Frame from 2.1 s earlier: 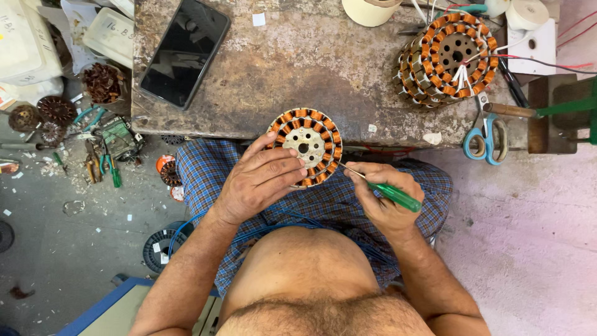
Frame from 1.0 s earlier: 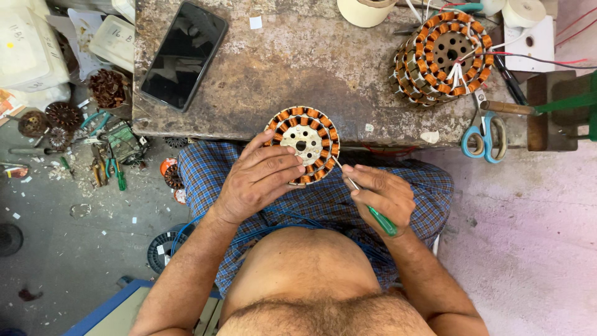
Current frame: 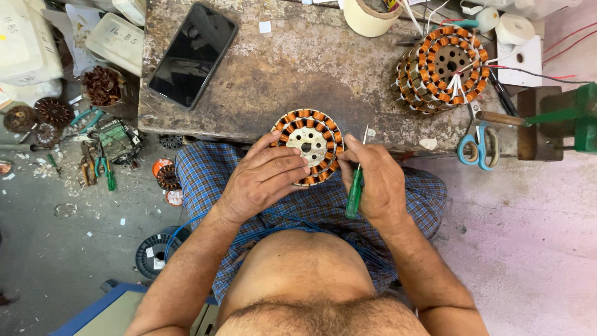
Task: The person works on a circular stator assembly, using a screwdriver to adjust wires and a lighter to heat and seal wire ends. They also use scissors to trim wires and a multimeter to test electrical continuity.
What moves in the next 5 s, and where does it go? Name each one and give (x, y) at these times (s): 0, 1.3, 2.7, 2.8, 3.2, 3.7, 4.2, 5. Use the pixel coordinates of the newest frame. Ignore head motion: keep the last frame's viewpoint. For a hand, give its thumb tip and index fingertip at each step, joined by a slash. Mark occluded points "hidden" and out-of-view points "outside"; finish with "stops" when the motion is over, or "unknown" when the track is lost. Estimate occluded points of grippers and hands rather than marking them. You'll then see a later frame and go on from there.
copper-wound circular stator: (307, 147) (306, 147) (309, 142) (311, 146) (312, 139) (305, 104) (301, 97) (300, 95)
green-handled screwdriver: (359, 172) (367, 151) (381, 152) (374, 153) (373, 146) (371, 110) (410, 93) (376, 65)
left hand: (300, 187)/(307, 172) (299, 187)/(307, 171) (299, 183)/(293, 153) (298, 182)/(291, 147) (297, 164)/(301, 134) (290, 91)/(295, 71) (286, 81)/(289, 59) (281, 71)/(289, 54)
right hand: (342, 160)/(349, 138) (344, 150)/(365, 137) (350, 158)/(363, 138) (342, 159)/(356, 135) (343, 146)/(355, 120) (334, 111)/(351, 82) (389, 90)/(379, 75) (347, 69)/(364, 49)

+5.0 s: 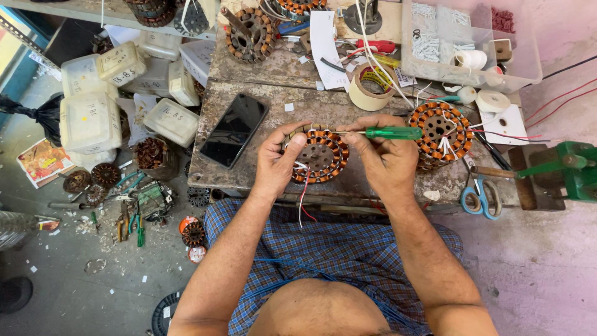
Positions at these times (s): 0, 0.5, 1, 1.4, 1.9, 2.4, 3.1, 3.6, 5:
green-handled screwdriver: (372, 133) (369, 128) (367, 132) (368, 131) (369, 133) (366, 136) (370, 132) (366, 136) (343, 133)
right hand: (351, 135)/(362, 122) (349, 135)/(365, 114) (349, 136)/(364, 116) (349, 137)/(363, 118) (349, 136)/(361, 124) (348, 138)/(362, 127) (350, 139)/(363, 122) (352, 135)/(368, 123) (335, 133)/(345, 122)

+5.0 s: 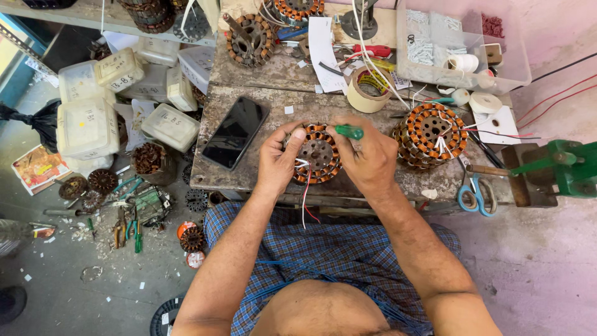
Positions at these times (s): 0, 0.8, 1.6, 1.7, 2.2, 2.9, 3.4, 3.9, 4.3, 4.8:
copper-wound circular stator: (314, 153) (314, 154) (314, 158) (316, 160) (335, 207) (329, 202) stops
green-handled screwdriver: (341, 129) (344, 128) (365, 185) (382, 191) (409, 220) (398, 239) (389, 236) (391, 241) (388, 245) (382, 252)
left hand: (301, 133)/(307, 124) (300, 133)/(307, 124) (314, 152)/(307, 131) (317, 156)/(309, 136) (336, 237)/(335, 218) (332, 224)/(338, 222) (332, 224)/(337, 221) stops
right hand: (333, 129)/(342, 118) (333, 130)/(343, 118) (349, 166)/(364, 167) (364, 176)/(381, 175) (390, 215)/(411, 207) (382, 233)/(395, 227) (372, 229)/(387, 223) (375, 232)/(392, 229) (372, 232)/(392, 232) (366, 236)/(387, 238)

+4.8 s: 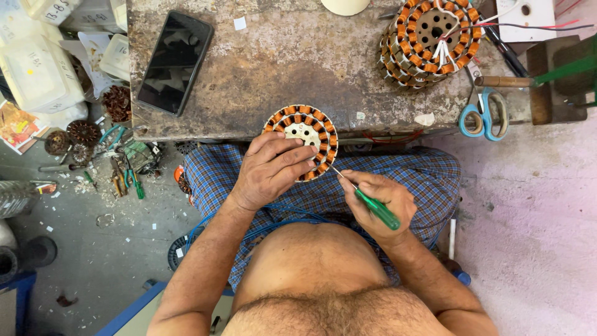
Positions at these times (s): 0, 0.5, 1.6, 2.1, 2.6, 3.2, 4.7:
green-handled screwdriver: (364, 197) (351, 207) (358, 105) (357, 93) (362, 93) stops
left hand: (306, 169)/(311, 163) (305, 165)/(312, 160) (292, 166)/(302, 160) (294, 163)/(301, 158) (295, 167)/(301, 159) (300, 166)/(304, 154) (300, 170)/(306, 158)
right hand: (343, 182)/(365, 184) (331, 187)/(348, 188) (354, 115)/(361, 97) (358, 104)/(365, 85) (367, 146)/(370, 138) (484, 83)/(493, 69) outside

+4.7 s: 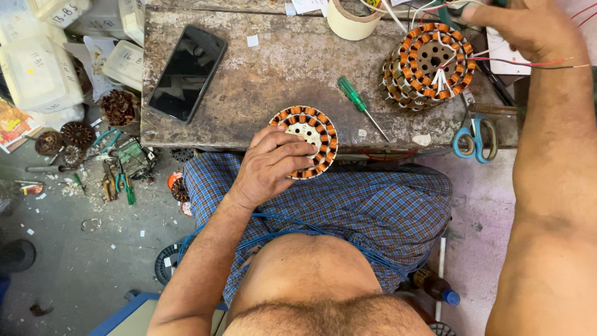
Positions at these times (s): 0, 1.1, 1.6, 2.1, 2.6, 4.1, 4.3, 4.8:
teal-handled pliers: (446, 16) (538, 132) (381, 157) (373, 158) (369, 156) (363, 156) stops
right hand: (467, 17)/(465, 2) (532, 162)/(507, 150) (399, 165)/(395, 155) (395, 162)/(384, 147) (399, 160)/(385, 146) (393, 156)/(378, 138) (396, 157)/(381, 138) (400, 158)/(396, 143)

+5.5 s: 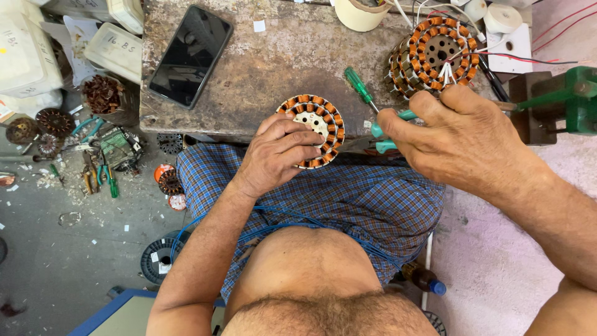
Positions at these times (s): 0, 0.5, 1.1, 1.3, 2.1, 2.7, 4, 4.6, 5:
copper-wound circular stator: (309, 132) (311, 132) (297, 114) (296, 106) (297, 106) (292, 104) stops
teal-handled pliers: (380, 139) (396, 128) (482, 87) (480, 75) (472, 81) (465, 86) stops
left hand: (307, 164)/(317, 154) (307, 166)/(318, 155) (284, 149)/(298, 130) (288, 154)/(298, 125) (306, 136)/(305, 131) (304, 131)/(303, 125) (305, 147)/(279, 81) (304, 150)/(293, 106) (304, 137)/(303, 128)
right hand: (415, 137)/(399, 121) (430, 132)/(427, 127) (471, 96)/(493, 101) (476, 91)/(491, 89) (443, 99)/(461, 83) (320, 133)/(316, 112) (308, 121)/(300, 119) (338, 105)/(338, 90) (317, 127)/(324, 83)

